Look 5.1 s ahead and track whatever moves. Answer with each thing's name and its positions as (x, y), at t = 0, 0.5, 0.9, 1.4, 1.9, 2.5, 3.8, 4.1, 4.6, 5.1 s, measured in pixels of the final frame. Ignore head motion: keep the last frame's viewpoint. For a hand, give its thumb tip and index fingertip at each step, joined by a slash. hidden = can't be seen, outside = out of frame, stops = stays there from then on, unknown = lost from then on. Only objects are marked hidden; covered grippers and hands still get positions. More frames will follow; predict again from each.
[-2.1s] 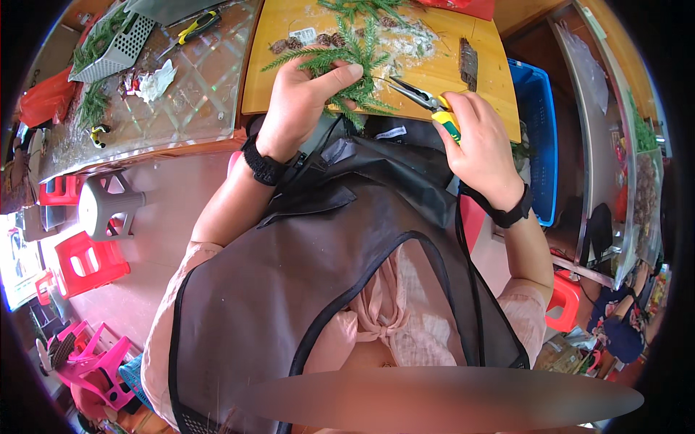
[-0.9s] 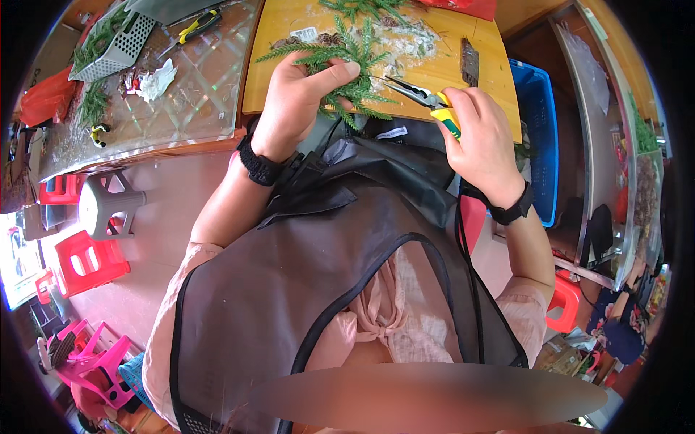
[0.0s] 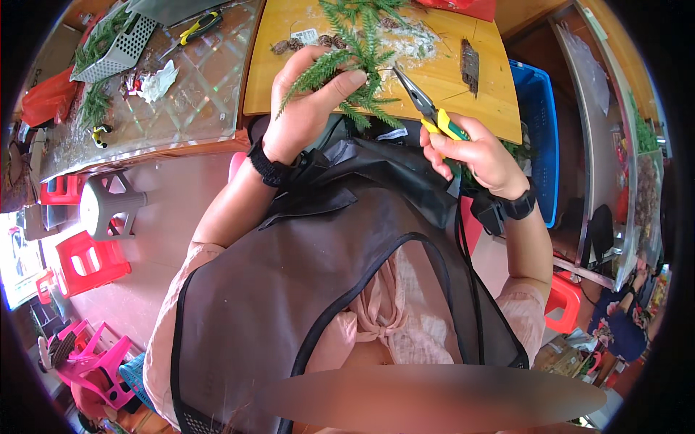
green artificial pine sprig bunch: (361, 65) (350, 56) (355, 57) (350, 57) (354, 59) (355, 61) (353, 66) (359, 78) (362, 82) (364, 82)
pliers with yellow and green handles: (426, 107) (408, 97) (401, 95) (404, 102) (411, 93) (408, 94) (408, 98) (422, 99) (428, 99) (432, 88)
left hand: (358, 80)/(349, 61) (351, 66)/(339, 53) (354, 73)/(343, 60) (351, 67)/(346, 55) (358, 76)/(347, 65) (356, 75)/(346, 64) (350, 65)/(345, 55) (359, 75)/(359, 68) (365, 81)/(367, 77) (367, 83)/(371, 88)
right hand: (432, 140)/(426, 138) (404, 131)/(402, 118) (396, 128)/(392, 126) (404, 141)/(394, 129) (405, 122)/(417, 92) (411, 120)/(420, 90) (412, 122)/(417, 99) (437, 118)/(439, 91) (460, 118)/(451, 86) (464, 93)/(458, 69)

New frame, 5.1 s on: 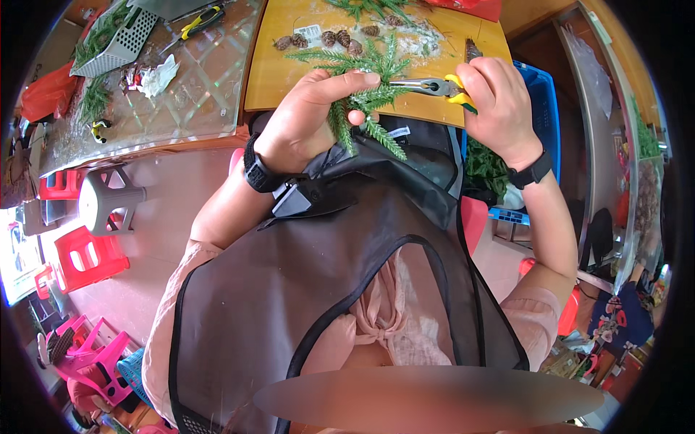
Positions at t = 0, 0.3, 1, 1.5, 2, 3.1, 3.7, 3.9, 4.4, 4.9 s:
green artificial pine sprig bunch: (369, 78) (366, 68) (380, 81) (380, 85) (375, 83) (375, 80) (362, 56) (361, 55) (362, 59) (348, 59)
pliers with yellow and green handles: (438, 87) (431, 79) (438, 107) (441, 109) (440, 104) (438, 108) (406, 99) (410, 96) (406, 95) (391, 87)
left hand: (372, 80)/(376, 84) (370, 72)/(368, 65) (379, 96)/(373, 72) (375, 102)/(376, 78) (375, 90)/(368, 74) (374, 85)/(363, 72) (363, 68)/(355, 50) (363, 70)/(354, 52) (363, 66)/(354, 54) (349, 67)/(342, 57)
right hand: (469, 92)/(464, 68) (465, 92)/(461, 65) (457, 133)/(459, 106) (459, 133)/(460, 107) (471, 122)/(460, 98) (461, 132)/(460, 106) (402, 135)/(406, 111) (406, 132)/(412, 106) (408, 121)/(415, 99) (403, 109)/(405, 87)

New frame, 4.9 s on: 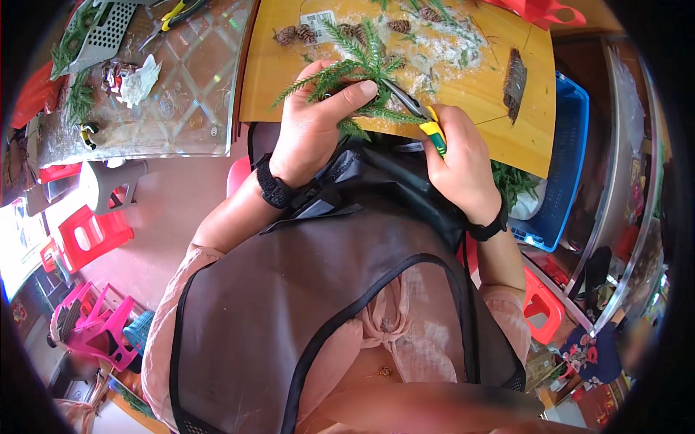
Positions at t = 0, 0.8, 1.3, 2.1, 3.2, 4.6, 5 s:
pliers with yellow and green handles: (416, 109) (425, 113) (429, 115) (435, 109) (434, 96) stops
left hand: (367, 88)/(359, 71) (364, 89)/(369, 83) (366, 94)/(364, 82) (364, 91)/(356, 72) (364, 89)/(363, 65) (333, 59)/(359, 55) (322, 56)/(350, 53)
right hand: (425, 136)/(432, 111) (449, 136)/(447, 104) (454, 136)/(447, 109) (440, 134)/(446, 111) (443, 117)/(456, 91) unknown

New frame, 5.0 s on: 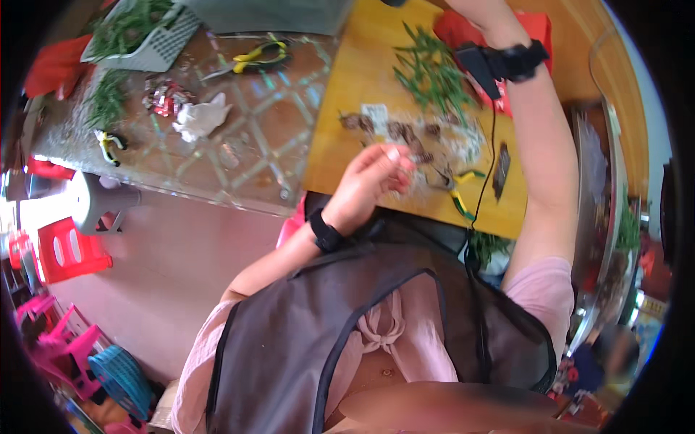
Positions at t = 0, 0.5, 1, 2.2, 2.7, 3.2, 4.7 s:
small brown pine cone: (451, 118) (451, 118) (450, 129) (455, 172) (458, 180) (455, 173) (460, 190)
short thin wire: hidden hidden hidden (485, 211) (471, 187) (455, 178) (458, 187)
left hand: (392, 153)/(407, 153) (390, 153)/(403, 154) (397, 159)/(405, 156) (445, 173)/(446, 159) (447, 178)/(450, 166) (447, 178)/(449, 161) (442, 179)/(452, 174)
right hand: outside (462, 114)/(465, 109) (450, 128)/(454, 120) (477, 236)/(480, 228) (485, 201)/(482, 189) (455, 186)/(454, 182) (460, 195)/(457, 191)

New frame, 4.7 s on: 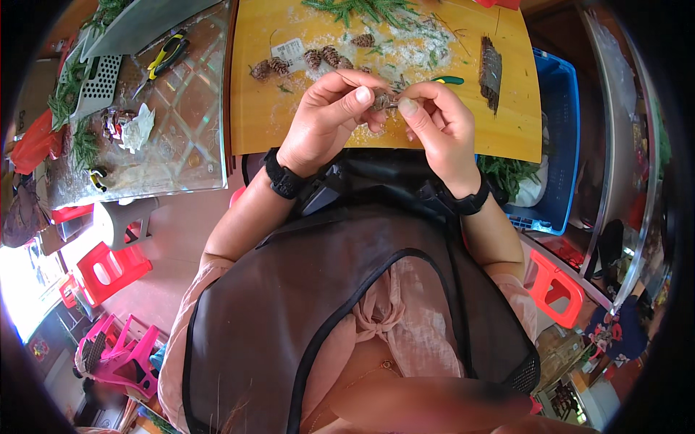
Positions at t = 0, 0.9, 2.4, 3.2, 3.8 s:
pliers with yellow and green handles: (402, 88) (402, 88) (402, 88) (409, 98) (444, 59)
small brown pine cone: (383, 100) (385, 107) (373, 110) (385, 88) (387, 92)
short thin wire: (395, 98) (399, 102) (396, 105) (399, 85) (401, 85)
left hand: (361, 93)/(377, 83) (373, 103)/(387, 95) (393, 112)/(389, 98) (378, 91)/(388, 77) (374, 86)/(391, 73)
right hand: (403, 107)/(400, 103) (410, 107)/(410, 105) (406, 106)/(405, 99) (430, 106)/(439, 96) (448, 84)/(446, 75)

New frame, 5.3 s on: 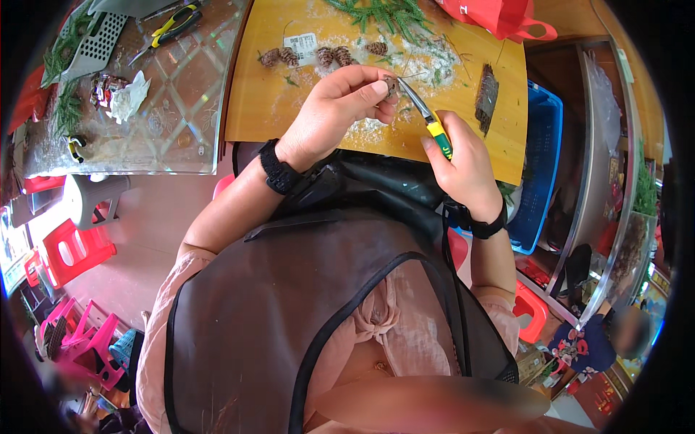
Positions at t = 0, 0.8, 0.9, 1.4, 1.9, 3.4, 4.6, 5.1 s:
pliers with yellow and green handles: (427, 113) (427, 115) (427, 115) (425, 115) (432, 115) (419, 98) hidden hidden
small brown pine cone: (389, 87) (393, 92) (392, 91) (388, 88) (391, 83) hidden (399, 101) (398, 94)
short thin wire: (400, 78) (403, 79) (403, 79) (405, 76) (415, 77) hidden (400, 83) (409, 77)
right hand: (429, 141)/(436, 118) (435, 138)/(439, 118) (434, 138)/(438, 118) (431, 139)/(433, 123) (437, 142)/(440, 127) (430, 109)/(442, 80) (410, 90)/(404, 85) (426, 80)/(418, 73)

